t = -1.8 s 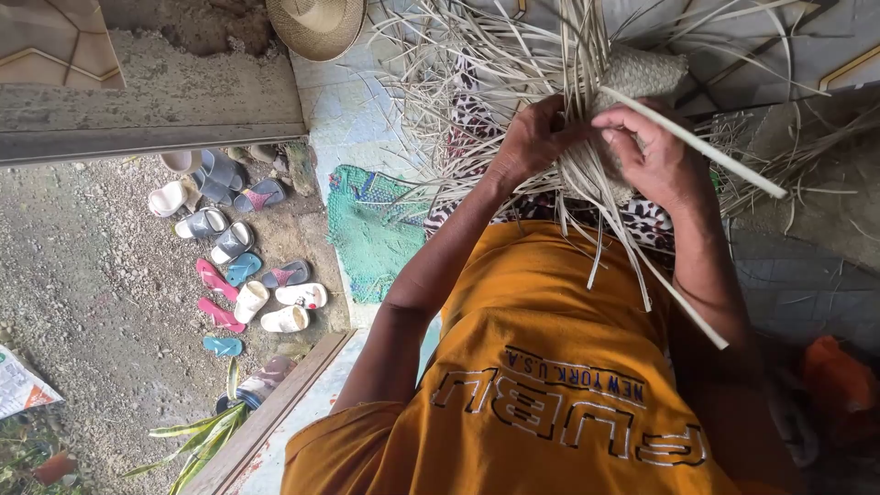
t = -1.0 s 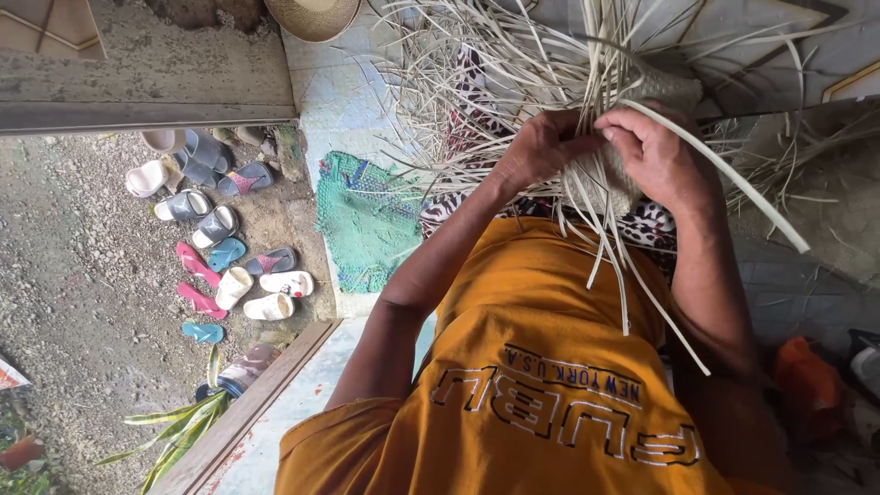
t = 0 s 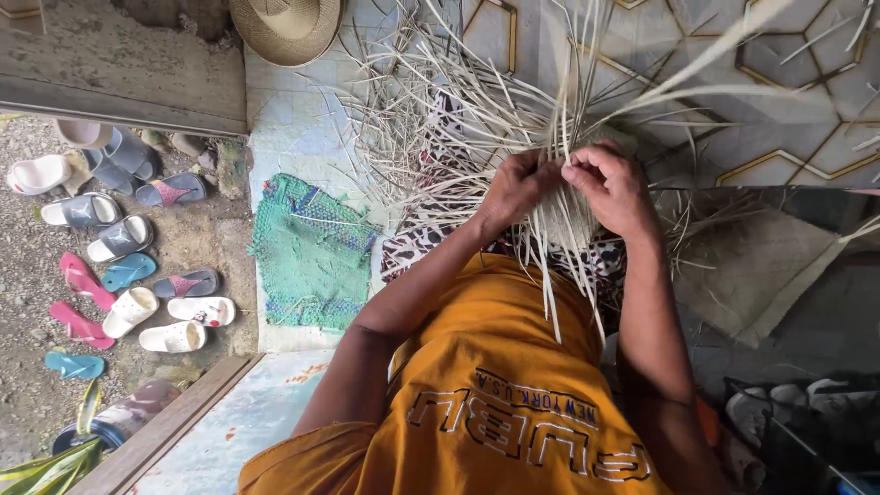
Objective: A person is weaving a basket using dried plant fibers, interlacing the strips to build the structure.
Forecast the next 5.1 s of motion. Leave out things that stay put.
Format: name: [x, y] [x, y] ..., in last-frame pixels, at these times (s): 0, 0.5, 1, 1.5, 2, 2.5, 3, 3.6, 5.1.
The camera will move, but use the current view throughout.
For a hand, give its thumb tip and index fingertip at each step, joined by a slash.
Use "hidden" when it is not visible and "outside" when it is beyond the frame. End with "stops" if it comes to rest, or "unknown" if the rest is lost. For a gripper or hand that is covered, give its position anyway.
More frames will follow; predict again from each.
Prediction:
partly woven straw basket: [577, 186] [581, 171] [569, 180] [561, 185] [559, 197] [562, 197] [561, 198] [566, 194] [578, 190]
left hand: [565, 167]/[555, 188] [561, 155]/[540, 172] [534, 177]/[532, 182] [529, 182]/[529, 186] [529, 191]/[536, 199] [529, 193]/[532, 203] [524, 188]/[534, 196] [536, 193]/[543, 191] [550, 187]/[551, 199]
right hand: [565, 169]/[571, 165] [523, 197]/[534, 174] [541, 206]/[554, 220] [545, 212]/[544, 208] [547, 194]/[545, 187] [552, 182]/[550, 176] [548, 181]/[552, 183] [546, 180]/[548, 172] [557, 206]/[556, 200]

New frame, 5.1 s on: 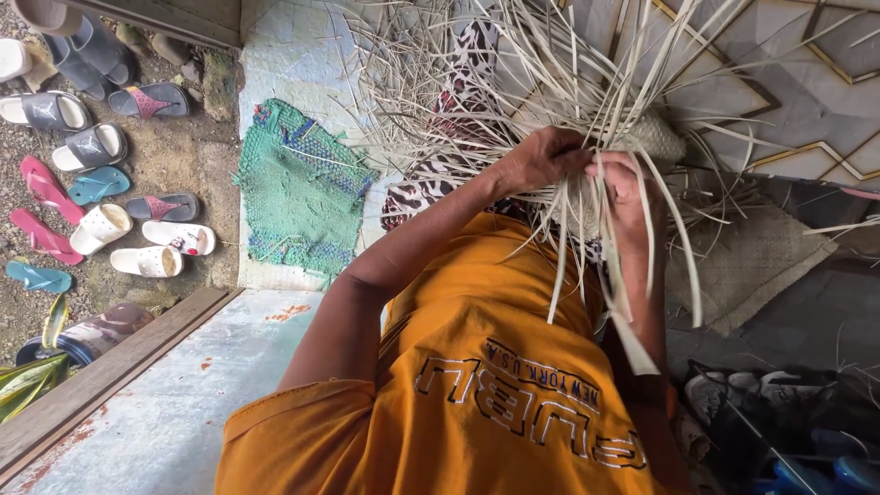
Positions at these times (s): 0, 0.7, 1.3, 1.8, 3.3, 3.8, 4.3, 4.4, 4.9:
partly woven straw basket: [612, 165] [614, 166] [621, 172] [621, 174] [625, 166] [614, 134] [632, 146] [623, 159] [615, 161]
left hand: [584, 156]/[579, 170] [593, 148]/[585, 167] [605, 161]/[593, 176] [591, 165]/[587, 183] [591, 151]/[577, 161] [583, 99]/[582, 112] [608, 127]/[615, 123] [609, 132]/[586, 150] [573, 150]/[571, 155]
right hand: [585, 178]/[585, 172] [596, 163]/[605, 156] [616, 154]/[613, 154] [606, 167]/[613, 164] [542, 191]/[539, 187] [660, 178]/[666, 156] [636, 166]/[650, 147] [579, 188]/[592, 167] [568, 204]/[566, 186]

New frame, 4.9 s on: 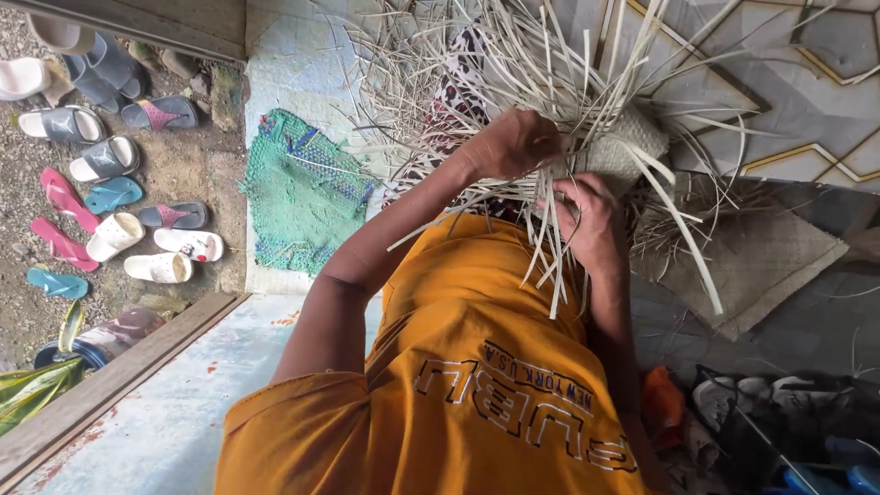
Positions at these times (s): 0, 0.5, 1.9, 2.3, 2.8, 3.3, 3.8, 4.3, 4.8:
partly woven straw basket: [602, 158] [605, 162] [596, 174] [598, 174] [594, 175] [602, 168] stops
left hand: [560, 148]/[559, 154] [555, 149]/[562, 150] [560, 164]/[565, 166] [567, 162]/[572, 165] [560, 151]/[569, 146] [567, 160]/[572, 161] [571, 149]/[577, 159] [580, 147]/[581, 154] [583, 154]/[579, 165]
right hand: [558, 202]/[554, 185] [547, 201]/[549, 184] [595, 170]/[595, 147] [576, 153]/[583, 136] [572, 151]/[573, 144] [578, 147]/[582, 141] [588, 155]/[578, 153] [586, 156]/[585, 159] [590, 147]/[602, 142]

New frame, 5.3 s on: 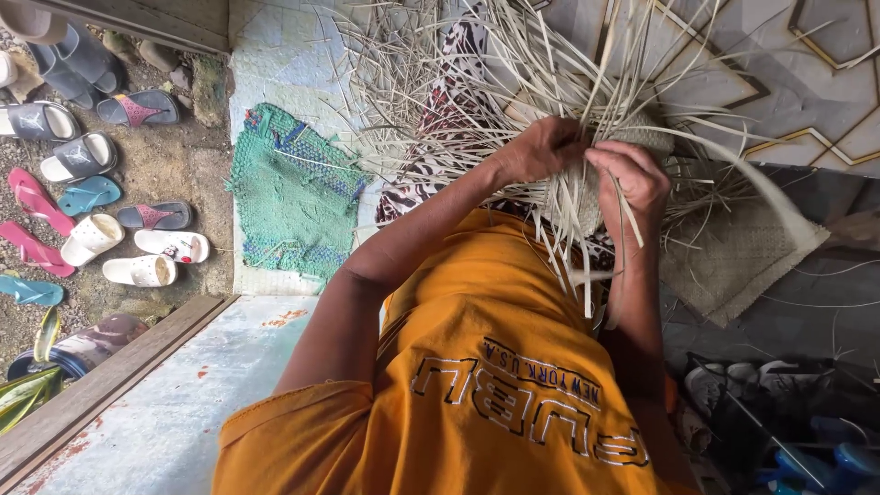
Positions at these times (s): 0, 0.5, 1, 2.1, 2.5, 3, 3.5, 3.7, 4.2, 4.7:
partly woven straw basket: [605, 165] [595, 168] [592, 168] [598, 166] [628, 123] [611, 133] [606, 141] [602, 141] [601, 138] [621, 144]
left hand: [584, 143]/[579, 159] [582, 156]/[577, 161] [583, 156]/[576, 169] [596, 142]/[588, 161] [605, 108]/[600, 121] [607, 143]/[606, 150] [601, 141]/[585, 144] [592, 142]/[582, 143] [594, 144]/[587, 139] [593, 135]/[585, 134]
right hand: [593, 155]/[588, 158] [594, 149]/[604, 133] [596, 147]/[601, 139] [609, 163]/[591, 163] [582, 174]/[580, 150] [555, 176]/[562, 160] [610, 137]/[603, 127] [609, 130]/[599, 121] [595, 135]/[588, 125] [540, 184]/[532, 183]

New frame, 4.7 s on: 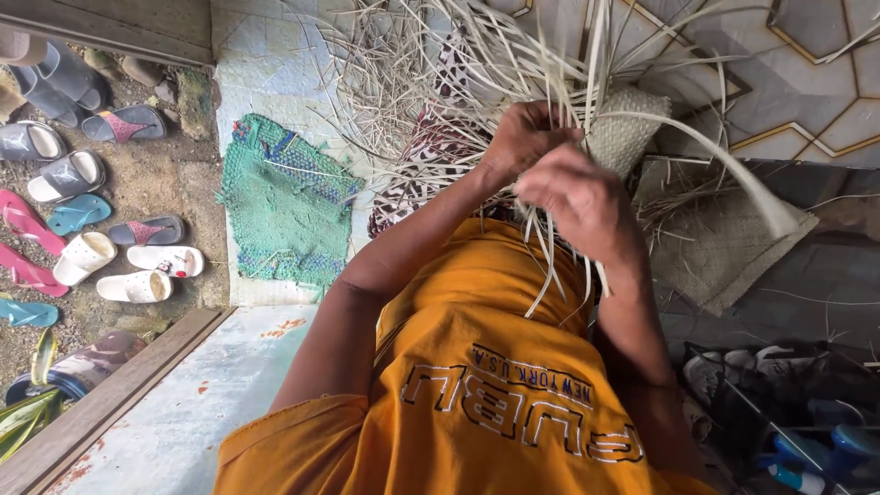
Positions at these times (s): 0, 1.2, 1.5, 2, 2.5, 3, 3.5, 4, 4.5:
partly woven straw basket: [602, 144] [588, 152] [588, 163] [589, 157] [582, 160] [568, 163] [564, 165] [570, 158] [561, 169]
left hand: [574, 137]/[567, 136] [550, 150]/[560, 153] [557, 155]/[559, 162] [549, 155]/[557, 160] [542, 142]/[554, 141] [526, 151]/[533, 150] [535, 155]/[532, 158] [532, 158]/[538, 157] [534, 152]/[543, 153]
right hand: [524, 188]/[516, 188] [589, 157]/[601, 131] [583, 126]/[583, 122] [562, 140]/[567, 132] [558, 141]/[566, 135] [552, 142]/[560, 135] [534, 147]/[538, 136] [543, 167]/[542, 166] [546, 160]/[552, 159]

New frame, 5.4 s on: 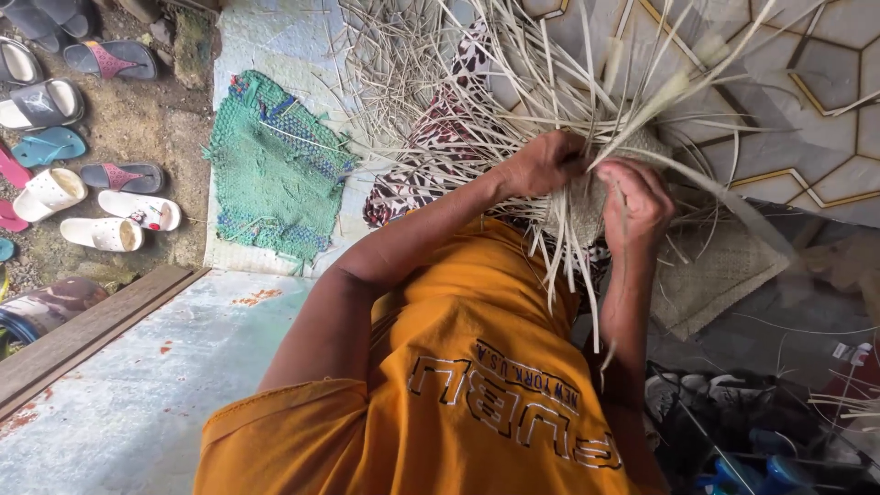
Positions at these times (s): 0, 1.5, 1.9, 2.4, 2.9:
left hand: [584, 160]/[579, 174] [595, 158]/[593, 149] [593, 164]/[597, 149] [597, 170]/[599, 149] [599, 159]/[602, 124]
right hand: [597, 169]/[599, 171] [592, 180]/[596, 177] [586, 186]/[592, 183] [610, 156]/[608, 147] [605, 148]/[614, 156]

